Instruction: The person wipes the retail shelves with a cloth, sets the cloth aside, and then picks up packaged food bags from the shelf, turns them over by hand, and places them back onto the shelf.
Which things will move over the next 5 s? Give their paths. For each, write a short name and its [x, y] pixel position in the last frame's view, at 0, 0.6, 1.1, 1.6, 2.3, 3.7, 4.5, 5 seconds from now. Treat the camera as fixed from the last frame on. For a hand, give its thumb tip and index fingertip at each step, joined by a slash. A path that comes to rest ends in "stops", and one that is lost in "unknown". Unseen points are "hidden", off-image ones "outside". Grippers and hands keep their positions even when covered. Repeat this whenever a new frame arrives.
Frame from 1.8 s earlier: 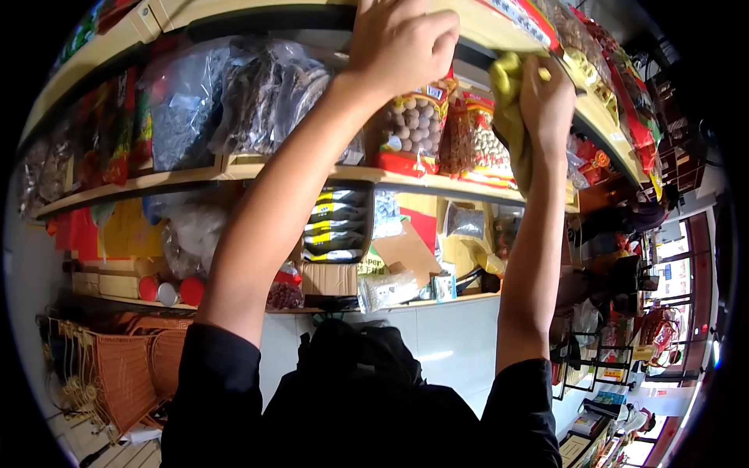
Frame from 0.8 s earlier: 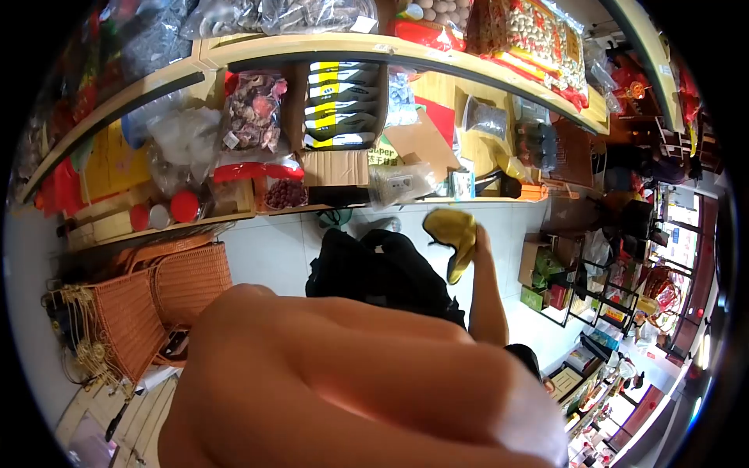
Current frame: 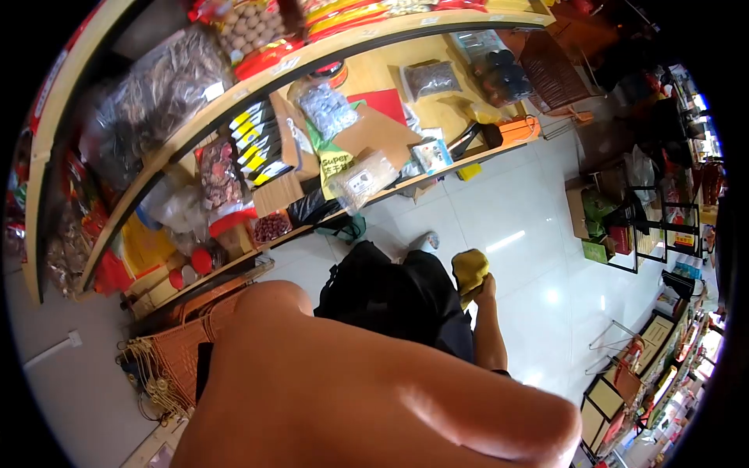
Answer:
yellow cleaning cloth: [469, 273] [484, 273] [491, 231] [457, 146] [474, 87] [454, 31] [505, 54] [511, 46]
left hand: outside [651, 397]/[656, 395] [483, 164]/[486, 165] [374, 168]/[370, 156] [382, 117]/[381, 109] [295, 71]/[309, 76] [378, 39]/[397, 43] [408, 40]/[422, 41]
right hand: [484, 270]/[476, 266] [500, 270]/[493, 267] [503, 227]/[498, 225] [475, 147]/[474, 144] [493, 78]/[480, 75] [451, 24]/[462, 26] [515, 34]/[512, 39] [518, 27]/[511, 31]

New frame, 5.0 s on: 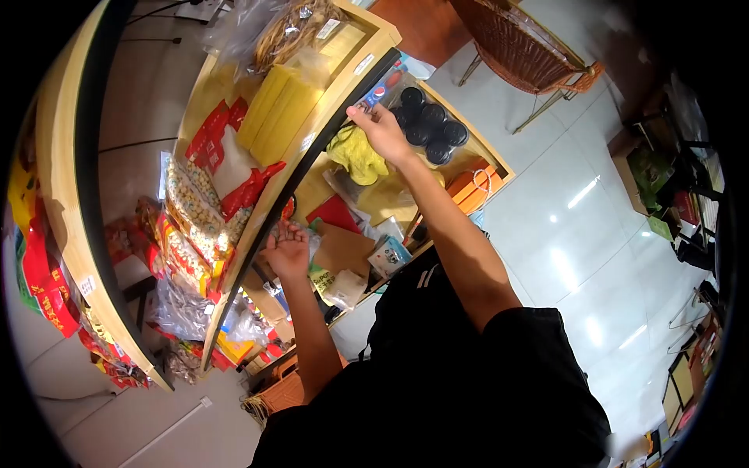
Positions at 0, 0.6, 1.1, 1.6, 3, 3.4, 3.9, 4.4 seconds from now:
yellow cleaning cloth: [357, 153] [429, 177] [415, 237] [389, 209] [381, 150] [386, 146] stops
flat Pepsi bottle opener: [378, 92] [358, 172] [335, 234] [334, 207] [367, 99] [363, 103] hidden hidden
left hand: [268, 234]/[279, 222] [355, 212]/[326, 178] [327, 235]/[341, 188] [358, 211]/[349, 194] [346, 128]/[352, 121] [341, 118]/[356, 114] [345, 114]/[358, 109] [344, 109]/[362, 107]
right hand: [349, 108]/[354, 110] [383, 185]/[389, 183] [392, 244]/[397, 234] [370, 221]/[368, 207] [360, 99]/[359, 92] [359, 89]/[363, 95] [357, 86]/[364, 92] [359, 91]/[367, 99]

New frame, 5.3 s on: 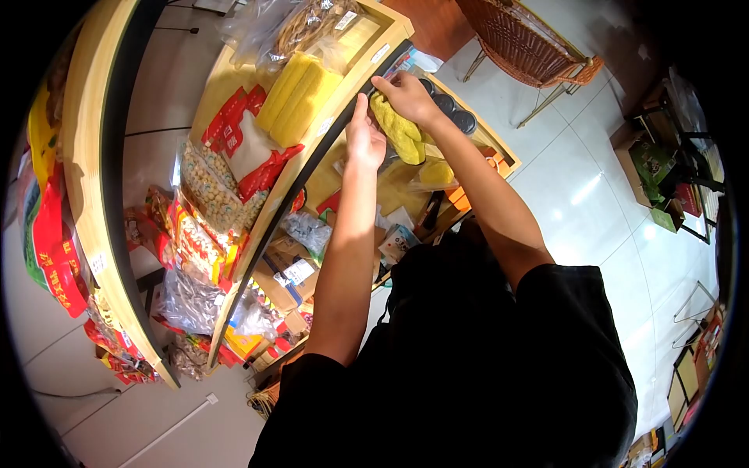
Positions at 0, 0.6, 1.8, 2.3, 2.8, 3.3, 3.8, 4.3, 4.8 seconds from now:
yellow cleaning cloth: [398, 129] [427, 171] [439, 111] [426, 104] [420, 104] [414, 118] [404, 122] [405, 126] [411, 146]
flat Pepsi bottle opener: hidden [400, 135] [395, 83] [391, 76] [390, 74] [387, 75] [388, 74] [387, 76] hidden
left hand: [358, 94]/[375, 90] [372, 151]/[383, 156] [372, 109]/[363, 108] [373, 100]/[362, 103] [383, 114]/[365, 105] [356, 89]/[369, 90] [357, 90]/[371, 86] [358, 90]/[373, 85] [382, 142]/[378, 129]
right hand: [374, 80]/[387, 84] [417, 118]/[411, 125] [411, 66]/[414, 63] [409, 56]/[412, 58] [406, 58]/[405, 65] [387, 69]/[390, 79] [380, 71]/[386, 83] [381, 70]/[388, 82] [392, 94]/[393, 97]

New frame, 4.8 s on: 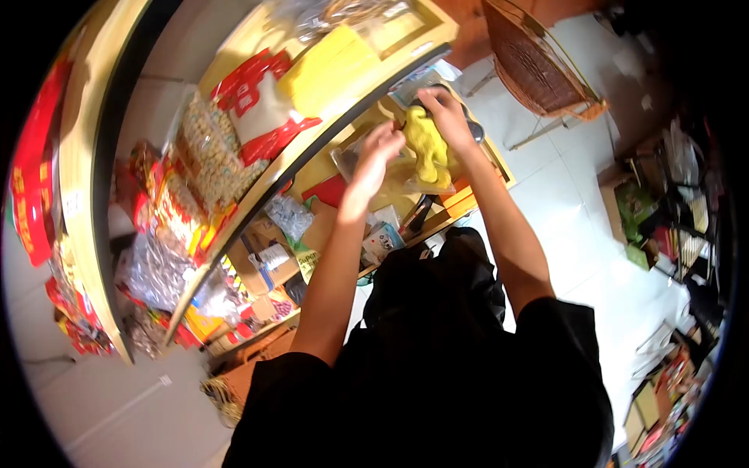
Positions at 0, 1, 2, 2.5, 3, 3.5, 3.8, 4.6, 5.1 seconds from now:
yellow cleaning cloth: [426, 144] [359, 133] [317, 189] [310, 188] [326, 173] [341, 158] [319, 178] [405, 211] [405, 227]
left hand: [400, 134]/[395, 121] [178, 408]/[171, 396] [195, 329]/[195, 316] [215, 255]/[229, 250] [212, 252]/[217, 247] [215, 255]/[217, 249] [211, 252]/[214, 245] stops
right hand: [421, 90]/[418, 94] [305, 149]/[316, 131] [269, 211]/[264, 203] [259, 202]/[262, 194] [276, 182]/[280, 174] [287, 167]/[289, 160] [269, 191]/[271, 185] [378, 219]/[385, 210] [392, 251]/[391, 241]

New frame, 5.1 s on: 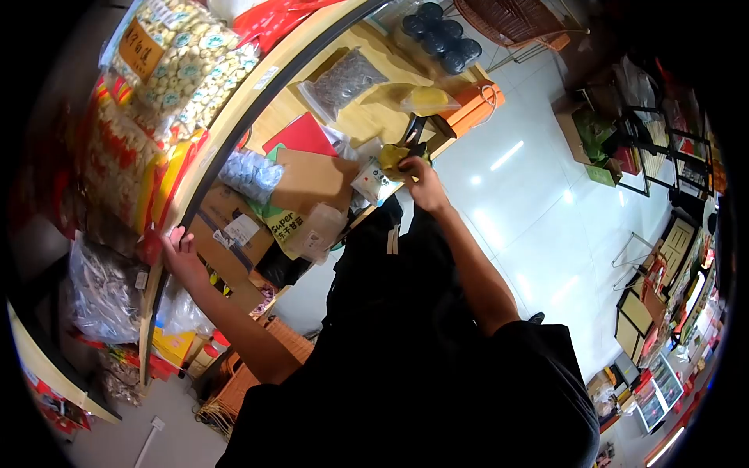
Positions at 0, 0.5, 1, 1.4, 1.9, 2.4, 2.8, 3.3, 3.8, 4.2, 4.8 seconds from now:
yellow cleaning cloth: [399, 158] [375, 139] [406, 136] stops
left hand: [160, 235]/[174, 227] [159, 235]/[175, 226] [160, 233]/[172, 223] [235, 203]/[231, 194] [395, 236]/[390, 234] [343, 290]/[343, 286] [313, 321]/[314, 317] [353, 300]/[353, 294] [348, 294]/[344, 287] [338, 285]/[339, 284] [314, 270]/[320, 268]
right hand: [405, 179]/[402, 166] [398, 179]/[391, 168] [437, 165]/[428, 155] [452, 154]/[441, 146] [449, 153]/[439, 151] [431, 190]/[424, 186] [423, 213]/[418, 207] [433, 215]/[428, 209] [430, 187]/[424, 177] [424, 163]/[419, 155] [334, 178]/[330, 172]

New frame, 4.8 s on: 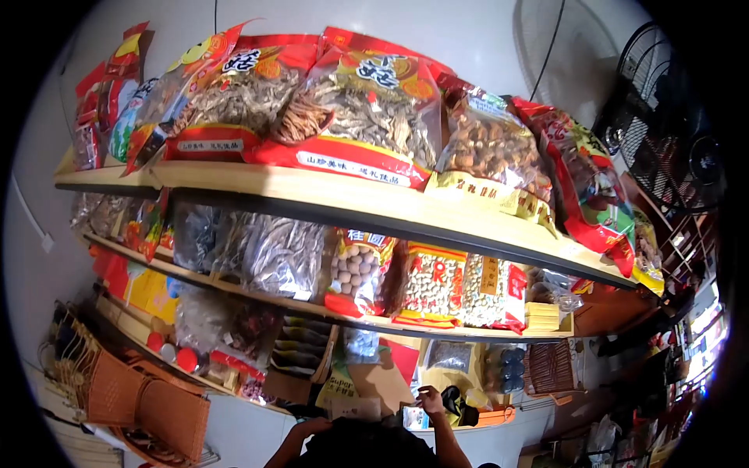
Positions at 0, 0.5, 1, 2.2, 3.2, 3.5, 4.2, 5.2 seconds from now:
left hand: [333, 424]/[332, 427] [340, 386]/[339, 390] [346, 375]/[344, 378] [335, 390]/[334, 391] [338, 397]/[337, 397] [334, 401]/[334, 400] [328, 411]/[328, 409] [363, 439]/[360, 434]
right hand: [420, 395]/[418, 390] [411, 410]/[412, 407] [405, 415]/[404, 415] [412, 429]/[411, 429] [404, 443]/[404, 439] [404, 436]/[404, 435] [404, 434]/[403, 433] [440, 439]/[437, 439]

